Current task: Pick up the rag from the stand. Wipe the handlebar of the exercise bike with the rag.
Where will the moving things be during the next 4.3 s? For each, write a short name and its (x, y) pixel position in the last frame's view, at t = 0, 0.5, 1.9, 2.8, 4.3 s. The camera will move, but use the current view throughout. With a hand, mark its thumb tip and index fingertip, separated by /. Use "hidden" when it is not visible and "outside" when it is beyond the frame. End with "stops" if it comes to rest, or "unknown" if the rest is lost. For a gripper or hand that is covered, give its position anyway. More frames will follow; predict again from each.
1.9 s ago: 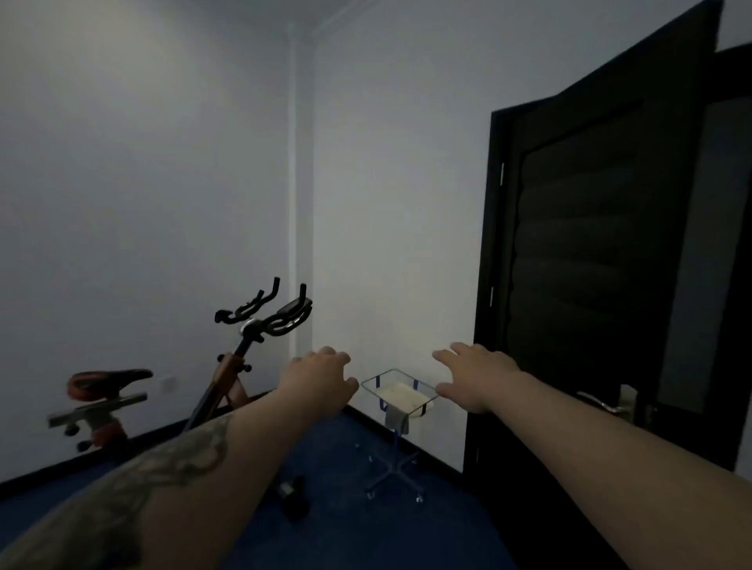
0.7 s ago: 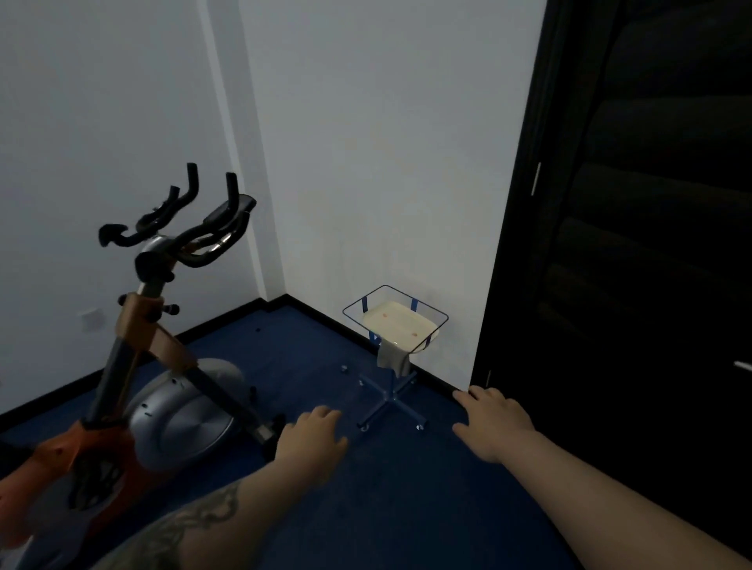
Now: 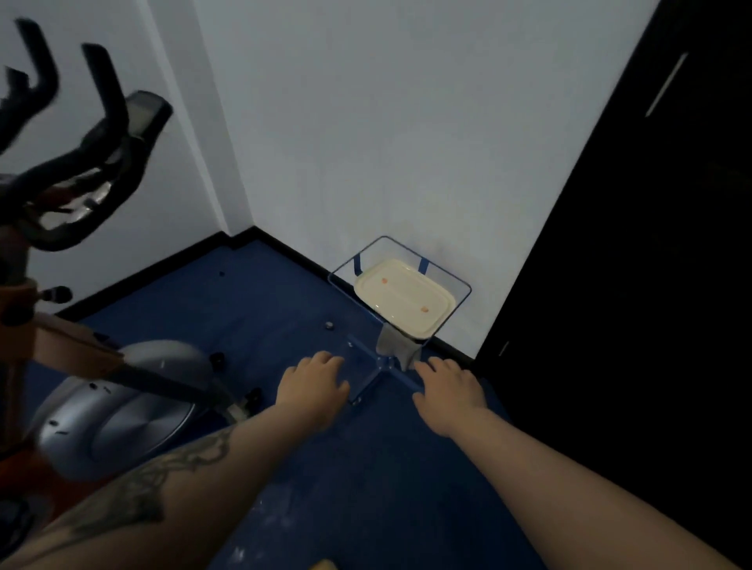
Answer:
gray rag: (397, 347) (397, 347) (299, 349) outside outside
left hand: (347, 375)/(341, 352) (380, 324)/(375, 309) (266, 378)/(252, 368) outside outside
right hand: (413, 387)/(414, 358) (412, 332)/(414, 319) (314, 333)/(313, 330) outside outside

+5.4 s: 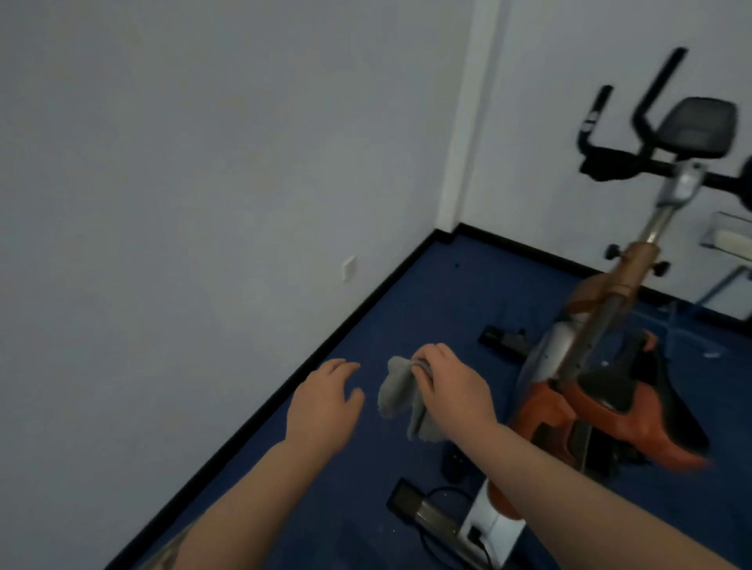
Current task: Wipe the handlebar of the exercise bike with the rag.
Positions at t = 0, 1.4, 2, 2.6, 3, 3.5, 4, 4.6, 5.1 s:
gray rag: (402, 394) (515, 193) (591, 156) (612, 147) (616, 150) (615, 154) (611, 149) (622, 150) (618, 156)
left hand: (357, 384)/(355, 356) (491, 177)/(501, 169) (532, 160)/(543, 152) (595, 139)/(606, 133) (605, 141)/(614, 144) (599, 145)/(612, 144) (600, 143)/(612, 143) stops
right hand: (416, 360)/(415, 365) (538, 179)/(538, 184) (623, 129)/(625, 133) (598, 157)/(604, 149) (605, 167)/(610, 152) (606, 172)/(609, 155) (611, 154)/(621, 140) (617, 161)/(629, 142) (614, 166)/(625, 152)

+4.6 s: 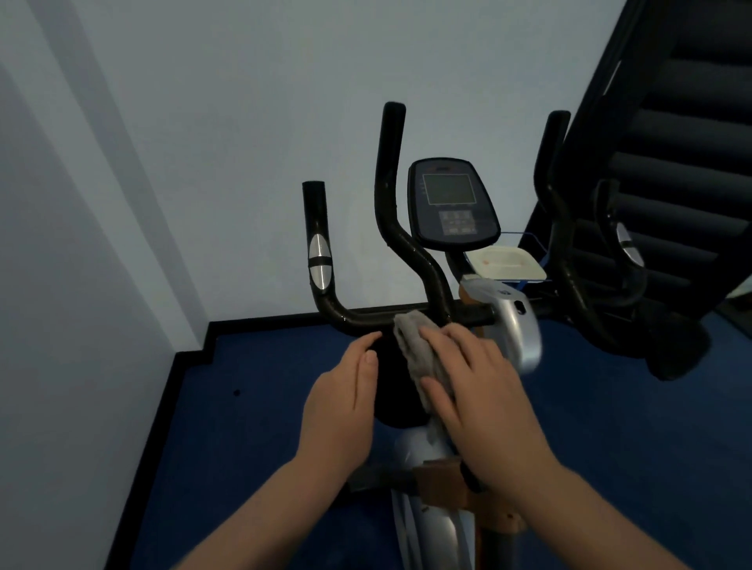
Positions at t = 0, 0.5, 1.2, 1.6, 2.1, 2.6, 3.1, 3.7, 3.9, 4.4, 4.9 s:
gray rag: (416, 348) (412, 354) (410, 348) (414, 353) (420, 369) (424, 360) (401, 343) (415, 361) (406, 340) (391, 344) (414, 341)
left hand: (371, 351)/(386, 331) (372, 352)/(387, 331) (369, 354)/(385, 332) (371, 351)/(390, 334) (372, 351)/(383, 360) (384, 329)/(398, 330) (377, 327)/(396, 330) (375, 329)/(391, 327) (375, 329)/(391, 327) (355, 330)/(370, 327) (356, 333)/(375, 329)
right hand: (422, 379)/(419, 326) (419, 383)/(417, 339) (413, 339)/(411, 320) (418, 328)/(414, 329) (410, 327)/(415, 333) (430, 348)/(418, 319) (409, 330)/(406, 319) (422, 333)/(427, 340) (409, 302)/(412, 300) (396, 322)/(391, 306) (414, 335)/(423, 332)

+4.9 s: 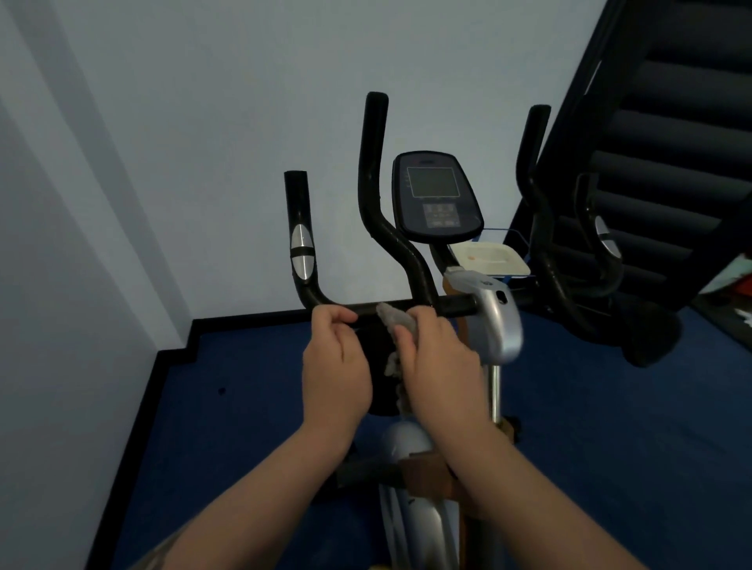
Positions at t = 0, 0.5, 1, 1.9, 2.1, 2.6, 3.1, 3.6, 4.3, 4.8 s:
gray rag: (396, 330) (381, 331) (357, 338) (378, 320) (389, 325) (389, 326) (407, 337) (405, 344) (371, 330) (374, 350)
left hand: (338, 322)/(357, 319) (347, 323)/(365, 325) (340, 356)/(359, 327) (365, 313)/(375, 347) (354, 308)/(366, 346) (352, 313)/(359, 353) (352, 313)/(363, 353) (354, 317)/(364, 356) (339, 321)/(363, 347) (335, 323)/(363, 341)
right hand: (395, 324)/(405, 322) (381, 311)/(392, 309) (374, 339)/(365, 321) (387, 317)/(381, 309) (396, 318)/(405, 314) (400, 304)/(405, 320) (411, 333)/(417, 326) (408, 370)/(414, 330) (382, 349)/(375, 331) (380, 374)/(373, 355)

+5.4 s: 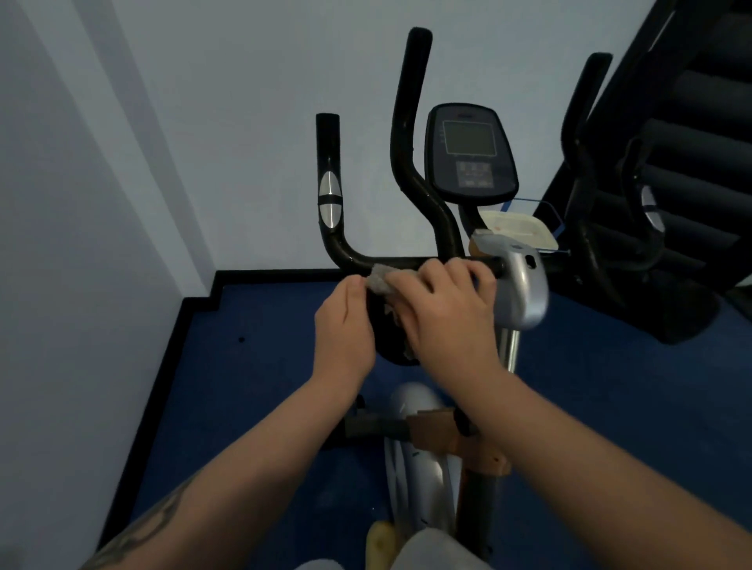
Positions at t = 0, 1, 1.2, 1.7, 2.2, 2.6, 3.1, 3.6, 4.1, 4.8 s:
gray rag: (384, 286) (388, 317) (398, 332) (391, 302) (398, 328) (403, 310) (408, 312) (404, 299) (406, 284) (395, 279)
left hand: (354, 277)/(379, 302) (357, 281)/(387, 301) (347, 287)/(381, 300) (348, 285)/(379, 309) (356, 287)/(385, 303) (363, 281)/(387, 299) (383, 266)/(392, 300) (370, 272)/(390, 297) (371, 272)/(390, 298) (365, 276)/(386, 305)
right hand: (402, 286)/(401, 278) (404, 311)/(389, 295) (403, 336)/(394, 322) (386, 284)/(384, 283) (396, 319)/(394, 314) (396, 292)/(395, 289) (411, 307)/(403, 295) (408, 293)/(404, 283) (406, 275)/(404, 265) (395, 271)/(396, 268)

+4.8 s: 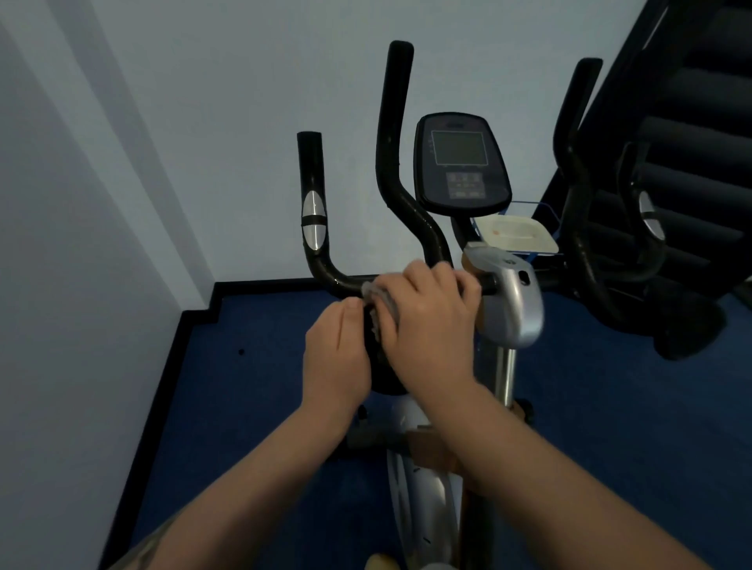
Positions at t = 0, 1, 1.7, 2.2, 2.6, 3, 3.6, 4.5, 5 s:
gray rag: (381, 304) (397, 311) (408, 305) (425, 329) (428, 338) (418, 330) (382, 358) (475, 286) (428, 293)
left hand: (350, 301)/(372, 332) (354, 300)/(363, 311) (353, 299)/(368, 308) (355, 301)/(371, 312) (354, 301)/(370, 310) (355, 300)/(370, 310) (345, 305)/(367, 322) (382, 276)/(381, 307) (401, 275)/(390, 304)
right hand: (381, 296)/(382, 293) (391, 291)/(416, 300) (413, 293)/(416, 299) (433, 325)/(435, 312) (441, 327)/(441, 319) (423, 316)/(435, 297) (385, 375)/(383, 358) (486, 269)/(482, 250) (435, 275)/(433, 264)

